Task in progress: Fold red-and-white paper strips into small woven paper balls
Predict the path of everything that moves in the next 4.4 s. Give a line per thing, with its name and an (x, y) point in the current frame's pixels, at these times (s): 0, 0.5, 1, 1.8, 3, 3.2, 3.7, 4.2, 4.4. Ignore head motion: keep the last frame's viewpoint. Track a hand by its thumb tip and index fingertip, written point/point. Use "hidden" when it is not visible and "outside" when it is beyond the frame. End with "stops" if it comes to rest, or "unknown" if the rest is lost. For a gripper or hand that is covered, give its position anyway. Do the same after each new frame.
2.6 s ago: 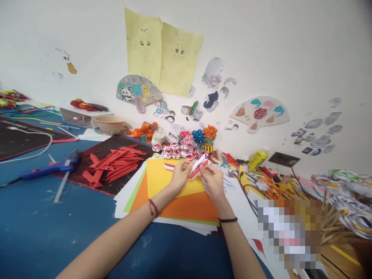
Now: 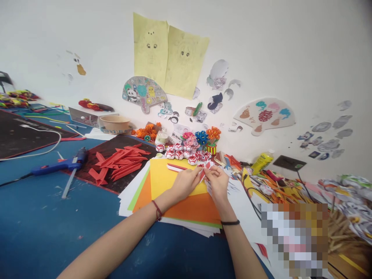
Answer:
red-and-white layered paper strip: (205, 169) (205, 169) (203, 169) (197, 173) (203, 171) (199, 172) (192, 176) (198, 172) (195, 175)
red paper strip: hidden hidden hidden hidden hidden hidden (169, 156) (190, 177) (188, 179)
left hand: (200, 175)/(204, 170) (201, 173)/(204, 171) (199, 174)/(202, 166) (202, 171)/(200, 170) (162, 161)/(163, 163) (143, 157)/(145, 159) (172, 149)/(170, 151) (195, 168)/(191, 173) (195, 174)/(191, 175)
right hand: (204, 167)/(210, 170) (204, 168)/(208, 173) (203, 167)/(207, 170) (201, 169)/(203, 170) (205, 167)/(206, 170) (200, 169)/(202, 170) (195, 171)/(196, 173) (195, 172)/(194, 175) (192, 175)/(191, 176)

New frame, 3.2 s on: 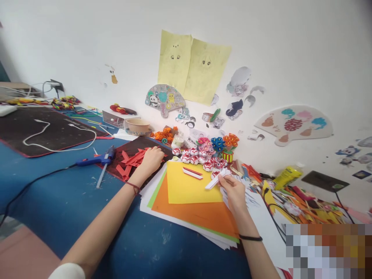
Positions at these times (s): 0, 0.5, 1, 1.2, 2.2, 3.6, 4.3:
red-and-white layered paper strip: (216, 179) (209, 182) (215, 179) (213, 181) (208, 183) stops
red paper strip: hidden (187, 160) (208, 182) (206, 184) (206, 180) hidden hidden
left hand: (162, 158)/(163, 161) (190, 153)/(188, 155) (214, 175)/(209, 179) (214, 180)/(208, 181) (212, 176)/(211, 177) (210, 179)/(212, 186) (214, 184)/(213, 180)
right hand: (218, 176)/(219, 177) (212, 177)/(213, 180) (213, 178)/(212, 181) (210, 181)/(208, 182) (210, 178)/(212, 183) stops

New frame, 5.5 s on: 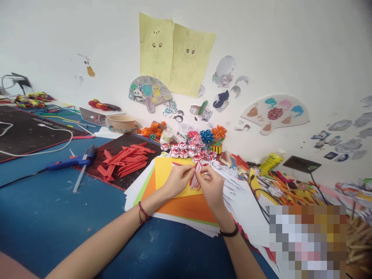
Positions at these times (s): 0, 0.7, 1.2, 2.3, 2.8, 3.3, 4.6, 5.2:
red-and-white layered paper strip: (195, 176) (197, 176) (194, 176) (193, 177) (194, 182) (192, 180) (186, 176) (183, 174)
left hand: (196, 170)/(195, 180) (200, 173)/(200, 179) (200, 178)/(197, 176) (199, 180)/(194, 186) (194, 183)/(188, 189) (183, 179)/(184, 184) (185, 174)/(183, 173) (168, 153)/(167, 156)
right hand: (196, 170)/(200, 176) (199, 169)/(202, 175) (197, 171)/(201, 169) (194, 176)/(198, 178) (196, 179)/(197, 181) (193, 181)/(194, 184) (217, 170)/(214, 168) (216, 173)/(215, 175)

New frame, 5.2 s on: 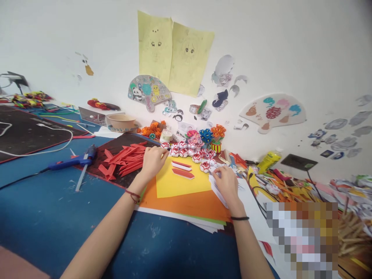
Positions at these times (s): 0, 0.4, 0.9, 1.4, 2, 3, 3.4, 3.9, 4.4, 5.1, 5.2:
white paper strip: hidden (226, 166) (213, 169) (192, 175) (192, 175) (194, 176) (193, 178) (190, 178) stops
red paper strip: hidden hidden hidden (185, 172) (189, 175) (191, 178) stops
left hand: (168, 152)/(167, 155) (146, 157)/(147, 159) (158, 147)/(158, 149) (189, 160)/(187, 162) (194, 167)/(193, 169) (197, 172)/(197, 171) (197, 175)/(197, 177) (196, 172)/(193, 175) (191, 171)/(198, 166) (192, 173)/(197, 170) (191, 171)/(196, 165)
right hand: (215, 171)/(215, 173) (228, 162)/(230, 162) (215, 164)/(218, 162) (193, 171)/(197, 166) (192, 171)/(198, 165) (194, 173)/(195, 167) (193, 177)/(192, 170) (192, 173)/(195, 175) stops

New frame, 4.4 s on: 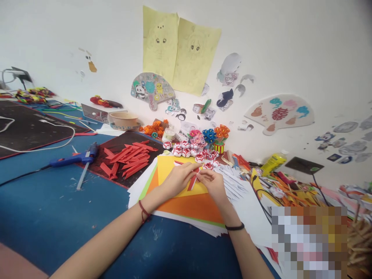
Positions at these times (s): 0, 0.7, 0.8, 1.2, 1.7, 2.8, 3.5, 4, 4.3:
white paper strip: (193, 181) (194, 180) (194, 180) (194, 183) (198, 181) (241, 165) (245, 165) (217, 165) (216, 166)
red paper strip: (192, 181) (192, 181) (192, 181) (193, 183) (197, 182) (241, 164) (245, 164) (218, 165) (217, 165)
left hand: (195, 172)/(202, 167) (196, 175)/(201, 171) (195, 173)/(201, 166) (197, 175)/(198, 172) (201, 173)/(200, 170) (228, 195)/(225, 196) (215, 167)/(216, 167) (215, 164)/(217, 161) (216, 164)/(218, 162)
right hand: (196, 175)/(197, 174) (195, 175)/(197, 175) (195, 175)/(197, 175) (195, 177)/(198, 179) (198, 179)/(200, 180) (242, 163)/(242, 165) (245, 163)/(245, 165) (216, 166)/(216, 167) (215, 166)/(215, 168)

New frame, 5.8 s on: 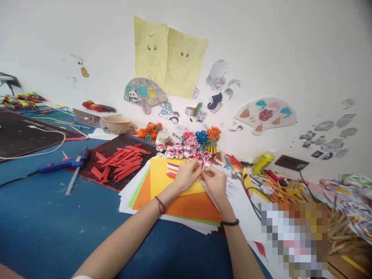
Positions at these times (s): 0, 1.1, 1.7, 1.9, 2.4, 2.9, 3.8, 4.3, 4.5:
white paper strip: (202, 167) (200, 174) (198, 168) (198, 169) (198, 171) (197, 169) (192, 171) stops
left hand: (201, 166)/(200, 171) (206, 170)/(200, 173) (204, 163)/(199, 167) (203, 164)/(199, 166) (203, 164)/(200, 166) (194, 163)/(195, 162) (130, 162)/(132, 165) (129, 162)/(132, 164) (128, 163)/(129, 166)
right hand: (199, 170)/(201, 174) (200, 172)/(204, 174) (197, 174)/(197, 175) (196, 173)/(196, 178) (194, 174)/(197, 178) (194, 173)/(197, 179) (191, 175)/(193, 179) stops

